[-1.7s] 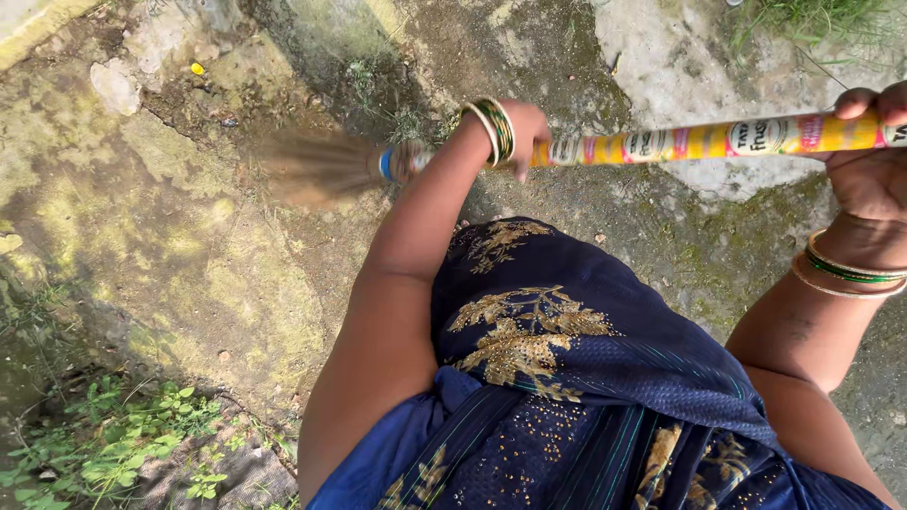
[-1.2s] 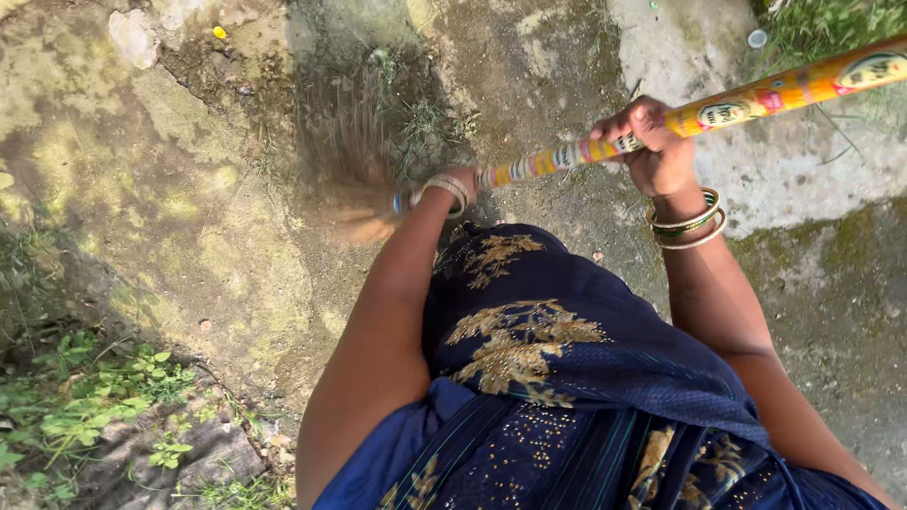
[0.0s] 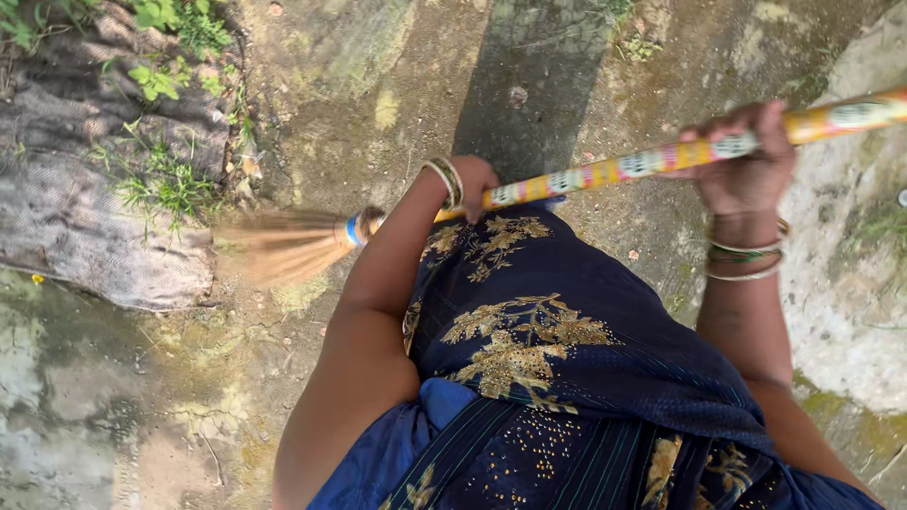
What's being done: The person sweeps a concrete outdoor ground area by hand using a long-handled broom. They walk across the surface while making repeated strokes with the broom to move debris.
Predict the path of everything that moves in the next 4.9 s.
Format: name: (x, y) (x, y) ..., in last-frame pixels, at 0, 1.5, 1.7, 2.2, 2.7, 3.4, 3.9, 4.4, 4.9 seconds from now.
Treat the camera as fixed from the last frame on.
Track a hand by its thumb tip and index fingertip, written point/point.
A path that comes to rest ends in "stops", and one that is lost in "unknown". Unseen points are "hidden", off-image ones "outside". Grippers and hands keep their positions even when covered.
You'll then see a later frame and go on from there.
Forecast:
long yellow-handled straw broom: (546, 186) (510, 161) (511, 210) (614, 244) (685, 296) (537, 395) (563, 453) (615, 421) (682, 492)
left hand: (467, 221)/(484, 202) (490, 167)/(502, 140) (449, 230)/(460, 215) (540, 247)/(555, 233) (617, 270)/(629, 255) (483, 393)/(486, 376) (489, 440)/(493, 424) (673, 407)/(659, 403) outside
right hand: (786, 109)/(748, 138) (677, 179)/(650, 201) (618, 175)/(601, 191) (849, 278)/(805, 283) (848, 377)/(825, 372) (617, 407)/(608, 414) (635, 493)/(617, 475) outside outside

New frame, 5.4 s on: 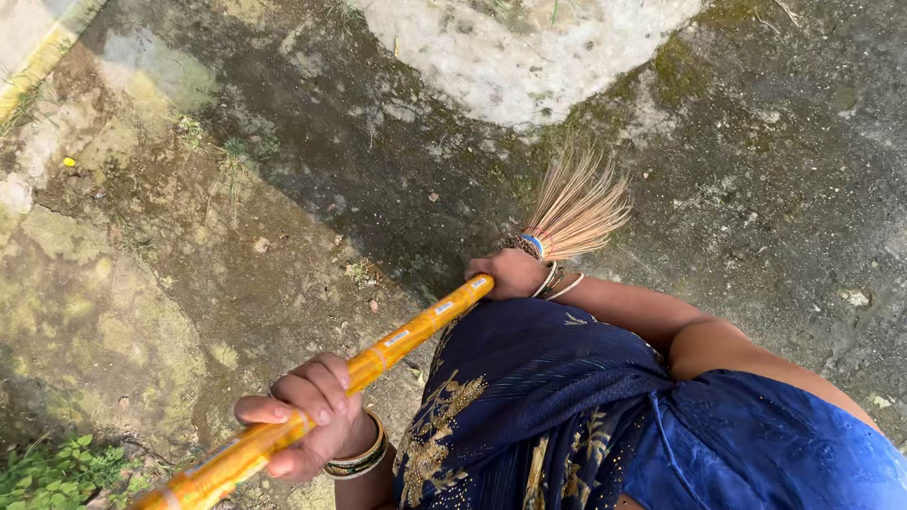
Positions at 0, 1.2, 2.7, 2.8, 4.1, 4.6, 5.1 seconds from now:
long yellow-handled straw broom: (422, 326) (152, 118) (196, 53) (167, 22) (285, 121) (398, 124) (462, 71)
left hand: (272, 471)/(284, 418) (56, 188)/(67, 192) outside outside (233, 112)/(224, 107) (349, 76)/(343, 74) (402, 74)/(389, 64)
right hand: (482, 292)/(471, 278) (198, 148)/(173, 139) (276, 78)/(270, 80) (238, 48)/(230, 45) (327, 127)/(321, 117) (444, 135)/(445, 126) (493, 82)/(489, 71)

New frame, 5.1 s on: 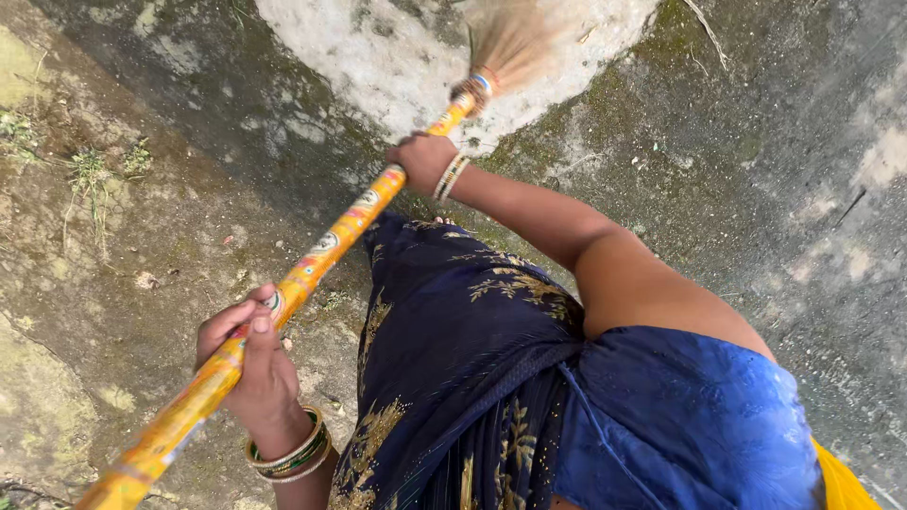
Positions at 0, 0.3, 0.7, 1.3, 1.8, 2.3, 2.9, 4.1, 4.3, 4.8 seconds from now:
long yellow-handled straw broom: (354, 220) (387, 260) (437, 378) (390, 455) outside (520, 458) (542, 362) (613, 271) (649, 254) (665, 91)
left hand: (262, 320)/(244, 307) (363, 310)/(353, 300) (380, 422)/(372, 410) outside outside outside outside (685, 334)/(671, 332) (649, 242)/(644, 243) (691, 141)/(689, 133)
right hand: (401, 180)/(397, 166) (424, 218)/(419, 206) (491, 343)/(487, 334) (394, 393)/(383, 380) (535, 462)/(524, 452) (529, 409)/(521, 399) (535, 306)/(538, 283) (574, 264)/(564, 244) (639, 263)/(626, 249) (616, 98)/(619, 81)

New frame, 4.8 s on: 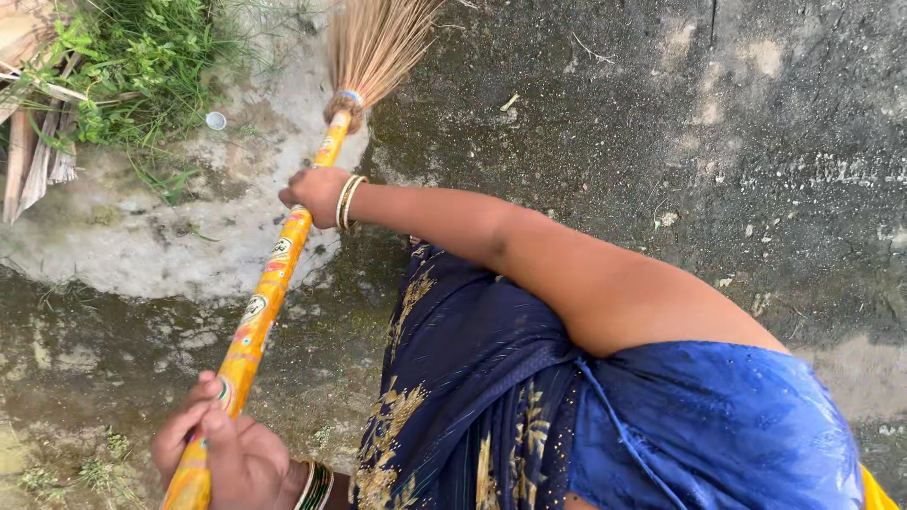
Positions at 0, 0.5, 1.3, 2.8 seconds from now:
long yellow-handled straw broom: (285, 251) (365, 223) (423, 94) outside
left hand: (208, 420)/(201, 417) (211, 238)/(206, 235) (296, 63)/(296, 63) outside
right hand: (309, 221)/(299, 208) (437, 220)/(434, 211) (472, 120)/(461, 111) outside

